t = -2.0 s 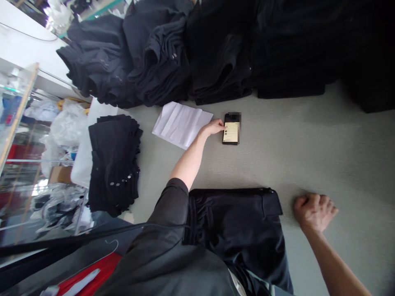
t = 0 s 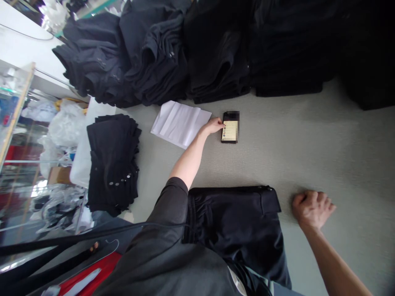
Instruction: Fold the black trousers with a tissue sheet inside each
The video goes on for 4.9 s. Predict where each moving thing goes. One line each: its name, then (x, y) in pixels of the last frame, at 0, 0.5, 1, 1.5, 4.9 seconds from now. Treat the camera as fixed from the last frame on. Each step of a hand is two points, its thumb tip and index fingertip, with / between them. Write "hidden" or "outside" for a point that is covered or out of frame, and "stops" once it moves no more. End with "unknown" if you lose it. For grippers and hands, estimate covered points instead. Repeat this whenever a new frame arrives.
left hand: (225, 126)/(223, 127) (224, 134)/(222, 127) (224, 133)/(222, 127) (224, 134)/(222, 127) (241, 121)/(228, 110)

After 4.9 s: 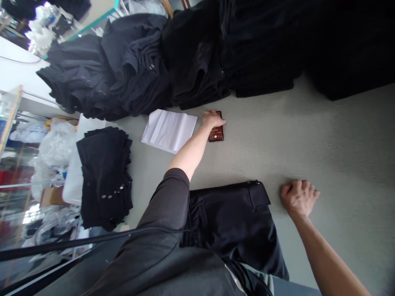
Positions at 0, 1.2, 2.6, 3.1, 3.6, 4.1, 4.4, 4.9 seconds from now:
black trousers: (231, 222) (231, 224) (266, 215) (295, 249) (294, 241) outside hidden outside
left hand: (226, 122)/(213, 113) (195, 222)/(192, 214) (241, 188)/(239, 186) outside unknown
right hand: (288, 186)/(290, 187) (290, 191)/(288, 189) (302, 261)/(303, 263) outside (380, 276)/(377, 252) unknown

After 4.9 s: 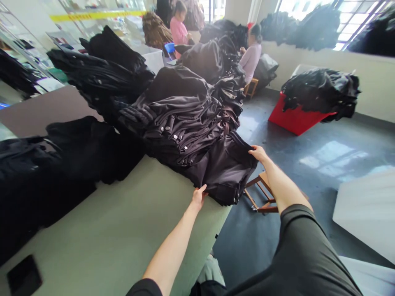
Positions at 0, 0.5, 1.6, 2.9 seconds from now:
black trousers: (226, 167) (219, 162) stops
left hand: (205, 184)/(206, 183) (156, 274)/(160, 265) unknown
right hand: (249, 151)/(249, 147) (186, 177)/(181, 176) outside outside

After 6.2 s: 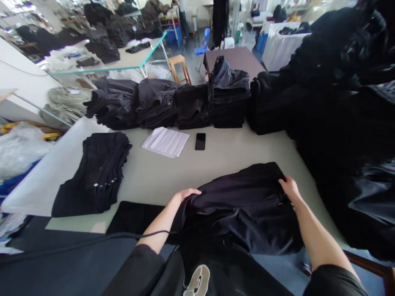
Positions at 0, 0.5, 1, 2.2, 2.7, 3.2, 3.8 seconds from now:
black trousers: (225, 210) (229, 209) (233, 210) (223, 193) (219, 192) (215, 194) (212, 196)
left hand: (201, 194)/(202, 199) (209, 192)/(210, 182) unknown
right hand: (280, 180)/(280, 180) (298, 180)/(300, 181) (309, 186)/(309, 184) (265, 185)/(271, 179) (246, 195)/(250, 186) (246, 195)/(253, 187) (275, 203)/(278, 196)

